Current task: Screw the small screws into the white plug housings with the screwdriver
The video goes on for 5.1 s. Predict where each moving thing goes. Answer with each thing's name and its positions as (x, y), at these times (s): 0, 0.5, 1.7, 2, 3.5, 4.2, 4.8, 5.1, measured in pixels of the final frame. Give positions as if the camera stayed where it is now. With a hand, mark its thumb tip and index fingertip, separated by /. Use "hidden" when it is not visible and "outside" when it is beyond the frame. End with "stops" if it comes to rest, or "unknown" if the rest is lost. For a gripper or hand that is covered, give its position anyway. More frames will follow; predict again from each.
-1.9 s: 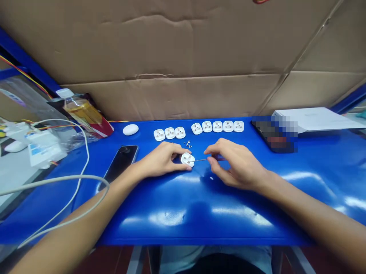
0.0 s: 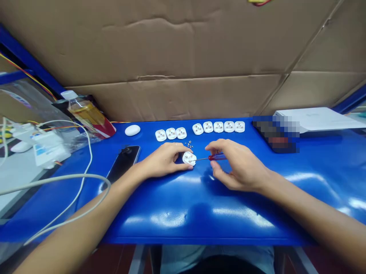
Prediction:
red-handled screwdriver: (210, 158) (209, 160) (210, 145) (209, 143) (208, 155) (212, 158) stops
left hand: (195, 168)/(195, 156) (195, 168)/(194, 156) (195, 159)/(195, 144) (197, 162)/(198, 147) (194, 168)/(197, 153) (199, 172)/(203, 161) (197, 170)/(201, 157) (197, 169)/(201, 157)
right hand: (212, 162)/(206, 152) (211, 161)/(208, 159) (214, 146)/(209, 144) (214, 146)/(208, 144) (212, 154)/(206, 151) (213, 156)/(205, 152) (216, 158)/(208, 153) (214, 155)/(209, 154)

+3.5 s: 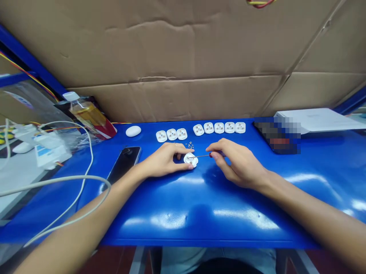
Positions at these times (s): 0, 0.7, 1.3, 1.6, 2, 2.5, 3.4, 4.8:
left hand: (195, 168)/(198, 153) (200, 172)/(204, 161) (198, 170)/(202, 157) stops

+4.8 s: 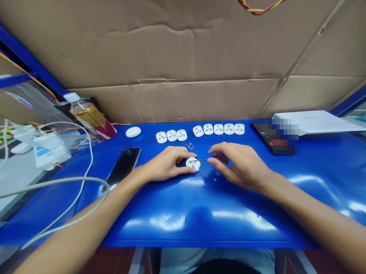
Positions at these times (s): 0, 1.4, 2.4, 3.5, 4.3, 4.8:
red-handled screwdriver: (212, 158) (215, 154) (210, 145) (215, 139) (217, 138) (218, 140)
white plug housing: (193, 164) (194, 164) (195, 164) (189, 154) (192, 133) (192, 134)
left hand: (197, 172)/(200, 159) (198, 172)/(200, 156) (199, 159)/(198, 147) (193, 146)/(189, 150) (194, 129)/(193, 130) (199, 125)/(199, 127)
right hand: (211, 160)/(210, 157) (218, 156)/(212, 154) (214, 148)/(207, 143) (221, 140)/(214, 134) stops

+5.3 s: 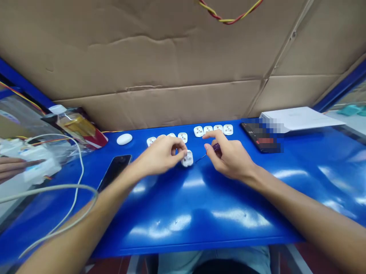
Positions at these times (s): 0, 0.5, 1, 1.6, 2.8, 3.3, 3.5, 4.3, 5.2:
red-handled screwdriver: (209, 153) (210, 156) (209, 160) (206, 159) (203, 158) (205, 161) (204, 159) stops
white plug housing: (188, 158) (186, 165) (189, 167) (191, 166) (187, 164) (189, 166) (189, 163) stops
left hand: (186, 150)/(187, 153) (191, 166)/(196, 157) (191, 173)/(197, 161) (198, 174)/(200, 161) (197, 170)/(197, 163) (198, 170)/(196, 164) (198, 168)/(196, 162) (197, 168)/(196, 160) (195, 170)/(197, 163)
right hand: (207, 147)/(204, 138) (211, 148)/(207, 148) (214, 152)/(204, 152) (209, 153)/(198, 151) (206, 156)/(195, 152) (204, 158)/(197, 153) (206, 160)/(197, 153) (204, 158)/(198, 152) (200, 163)/(196, 153)

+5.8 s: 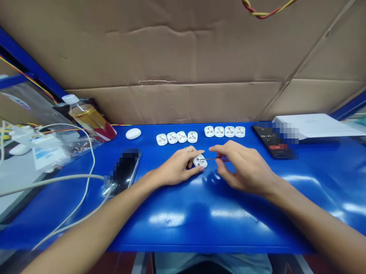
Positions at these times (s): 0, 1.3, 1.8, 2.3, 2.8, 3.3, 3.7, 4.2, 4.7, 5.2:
red-handled screwdriver: (216, 158) (218, 163) (220, 162) (220, 163) (220, 160) (218, 161) (219, 162) (217, 164) (220, 160) (213, 151)
left hand: (206, 169)/(205, 163) (205, 174)/(206, 165) (207, 176)/(202, 168) (206, 175)/(202, 166) (207, 175)/(203, 165) (206, 176)/(206, 163) (206, 176)/(203, 166) (205, 176)/(206, 162) (203, 167)/(205, 148) (197, 153)/(197, 151)
right hand: (220, 161)/(211, 153) (216, 163)/(213, 156) (219, 161)/(214, 157) (221, 162)/(214, 159) (222, 163)/(214, 156) (219, 163)/(213, 157) (218, 166)/(213, 159) (218, 166)/(214, 161) (222, 161)/(213, 158) (215, 156)/(208, 150)

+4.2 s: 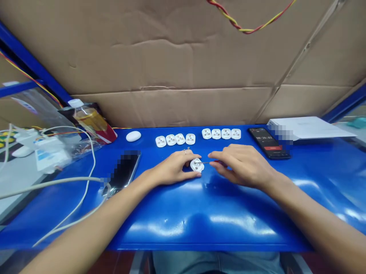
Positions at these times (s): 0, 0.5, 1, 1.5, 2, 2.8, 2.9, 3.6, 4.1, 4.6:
red-handled screwdriver: (213, 162) (215, 158) (210, 151) (215, 154) (218, 165) (217, 163) (217, 163) (215, 162) (212, 161) (215, 161)
left hand: (203, 176)/(204, 162) (201, 166)/(203, 149) (195, 153)/(195, 152) (185, 149)/(188, 144) (197, 176)/(201, 159) (200, 171)/(201, 158) stops
right hand: (214, 164)/(211, 160) (218, 159)/(209, 157) (212, 155)/(205, 150) (218, 155)/(210, 149) (222, 163)/(212, 161) (219, 163)/(210, 158) (219, 162)/(210, 158) (216, 162)/(208, 158) (215, 162)/(206, 160) (215, 161)/(208, 155)

